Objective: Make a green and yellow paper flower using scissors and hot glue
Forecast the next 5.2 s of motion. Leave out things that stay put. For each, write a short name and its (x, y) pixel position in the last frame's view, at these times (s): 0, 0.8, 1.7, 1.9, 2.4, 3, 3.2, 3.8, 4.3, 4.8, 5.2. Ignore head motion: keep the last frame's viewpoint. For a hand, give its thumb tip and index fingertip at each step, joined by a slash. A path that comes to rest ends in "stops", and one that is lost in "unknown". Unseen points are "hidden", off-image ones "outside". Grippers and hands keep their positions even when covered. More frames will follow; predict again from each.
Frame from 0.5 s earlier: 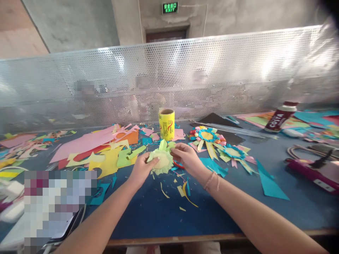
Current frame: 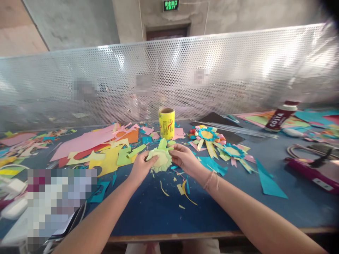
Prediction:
light green paper flower: (160, 158) (162, 160) (162, 160) (162, 161) (158, 157) (156, 162) (153, 160) (156, 159) (153, 161) (153, 160) (156, 161)
left hand: (158, 156)/(157, 156) (160, 158)/(158, 160) (160, 158)/(155, 162) (160, 158)/(153, 162) (155, 153)/(152, 156) (155, 152)/(152, 153) (154, 152)/(150, 154) (152, 151)/(152, 153) (150, 151)/(148, 155) (154, 152)/(148, 154) (156, 154)/(151, 156)
right hand: (169, 151)/(171, 150) (166, 156)/(168, 150) (164, 157)/(167, 150) (164, 157)/(166, 151) (160, 154)/(164, 149) (156, 156)/(158, 152) (154, 156)/(157, 152) (157, 155)/(160, 151) (158, 158)/(160, 152) (157, 159)/(159, 152) (157, 156)/(161, 152)

